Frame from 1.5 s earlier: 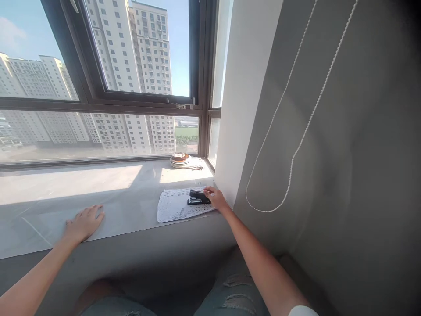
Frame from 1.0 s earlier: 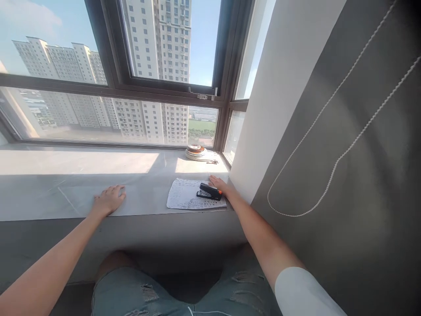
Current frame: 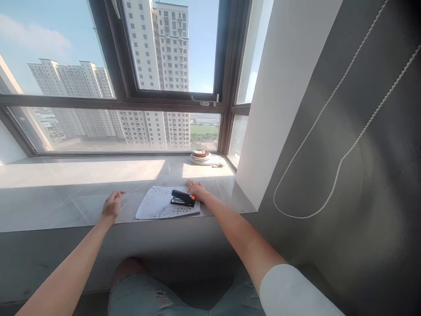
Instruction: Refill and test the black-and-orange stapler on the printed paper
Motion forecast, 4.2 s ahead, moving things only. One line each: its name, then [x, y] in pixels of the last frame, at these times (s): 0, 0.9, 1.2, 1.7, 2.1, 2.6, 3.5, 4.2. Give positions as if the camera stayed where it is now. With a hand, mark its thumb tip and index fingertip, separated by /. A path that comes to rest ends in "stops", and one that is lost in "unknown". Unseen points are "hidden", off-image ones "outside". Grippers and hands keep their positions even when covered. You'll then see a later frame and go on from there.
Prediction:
black-and-orange stapler: [184, 198] [200, 197] [202, 194] [200, 194] [201, 193] stops
left hand: [121, 193]/[125, 193] [182, 200]/[184, 194] [185, 198]/[186, 192] [177, 192]/[182, 189] [177, 191]/[182, 189] [178, 186]/[181, 183] [182, 192]/[179, 187] [181, 192]/[181, 189]
right hand: [188, 188]/[185, 182] [203, 195]/[201, 190] [202, 196]/[201, 192] [212, 184]/[207, 187] [211, 184]/[207, 184] [208, 196]/[204, 190] [207, 194]/[206, 188] [207, 195]/[208, 189]

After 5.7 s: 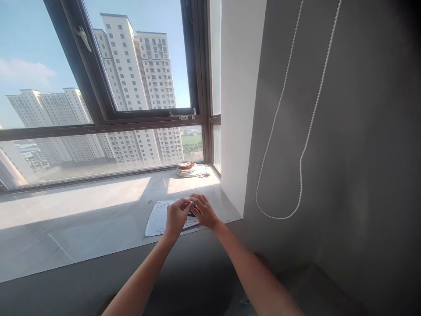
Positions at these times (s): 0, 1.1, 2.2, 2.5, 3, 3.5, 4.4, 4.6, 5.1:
black-and-orange stapler: [193, 211] [193, 211] [193, 211] [193, 211] [190, 208] [189, 209] [190, 207] [190, 207] [209, 207]
left hand: [195, 202]/[194, 204] [150, 206]/[155, 199] [151, 200]/[156, 199] [169, 207]/[173, 203] [172, 209]/[175, 208] [174, 210]/[176, 210] [179, 211]/[179, 204] [160, 210]/[161, 203] [127, 223]/[127, 219]
right hand: [191, 208]/[187, 200] [209, 193]/[209, 191] [210, 195]/[207, 195] [195, 201]/[193, 198] [191, 216]/[187, 204] [191, 216]/[188, 204] [191, 215]/[188, 204] [191, 214]/[188, 203] [211, 195]/[209, 196]

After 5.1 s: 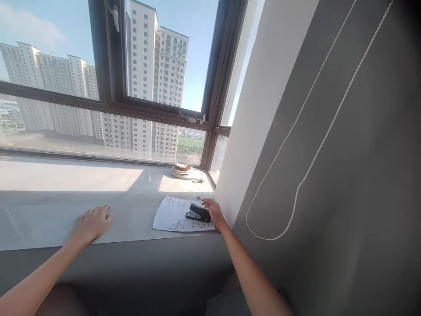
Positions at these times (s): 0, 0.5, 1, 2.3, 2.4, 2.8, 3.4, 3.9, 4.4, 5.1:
black-and-orange stapler: [199, 213] [198, 215] [136, 215] [180, 216] [180, 216] [180, 211] [184, 207] stops
printed white paper: [184, 216] [176, 218] [111, 222] [166, 218] stops
left hand: [110, 212]/[110, 208] [96, 218]/[100, 210] [64, 213]/[70, 211] [155, 213]/[158, 206] [155, 215]/[158, 206] [163, 213]/[160, 205] [167, 213]/[167, 204] stops
right hand: [204, 202]/[201, 202] [191, 204]/[191, 200] [136, 205]/[135, 199] [184, 200]/[183, 195] [189, 196]/[186, 195] [178, 215]/[177, 207] [183, 209]/[183, 204] stops

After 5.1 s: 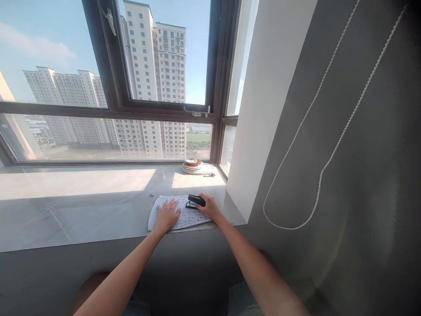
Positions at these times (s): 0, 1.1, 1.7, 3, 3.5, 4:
black-and-orange stapler: [196, 203] [196, 202] [196, 202] [197, 202] [196, 202] [220, 200]
right hand: [196, 204]/[196, 199] [196, 204]/[196, 199] [196, 204]/[196, 199] [196, 204]/[196, 199] [196, 204]/[196, 199] [219, 202]/[220, 196]

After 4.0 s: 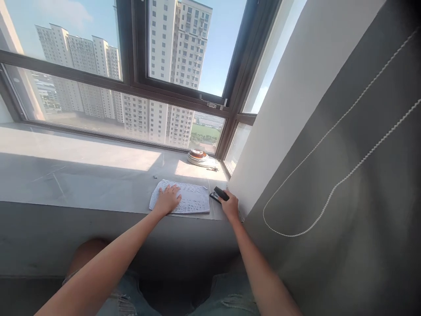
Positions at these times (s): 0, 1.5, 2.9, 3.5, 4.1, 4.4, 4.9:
black-and-orange stapler: [220, 195] [188, 191] [186, 192] [184, 192] [177, 185] [180, 182] [186, 190]
left hand: [180, 195]/[181, 189] [175, 187]/[176, 185] unknown
right hand: [219, 197]/[221, 191] [187, 192]/[187, 186] [201, 193]/[197, 189] [186, 199]/[189, 191] [182, 194]/[174, 192] [187, 191]/[180, 185] [186, 193]/[189, 188]

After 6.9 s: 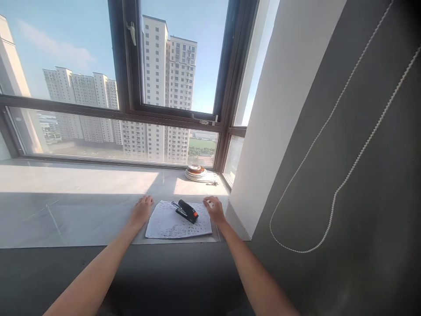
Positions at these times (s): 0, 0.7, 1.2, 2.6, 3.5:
black-and-orange stapler: [187, 211] [188, 211] [189, 212] [194, 211] [212, 222]
left hand: [152, 202]/[153, 205] [174, 210]/[174, 211] [175, 211]/[175, 213] [173, 216]/[176, 209] [179, 218]/[179, 209]
right hand: [204, 203]/[203, 201] [189, 217]/[187, 207] [189, 217]/[186, 206] [195, 215]/[191, 204] [210, 217]/[208, 213]

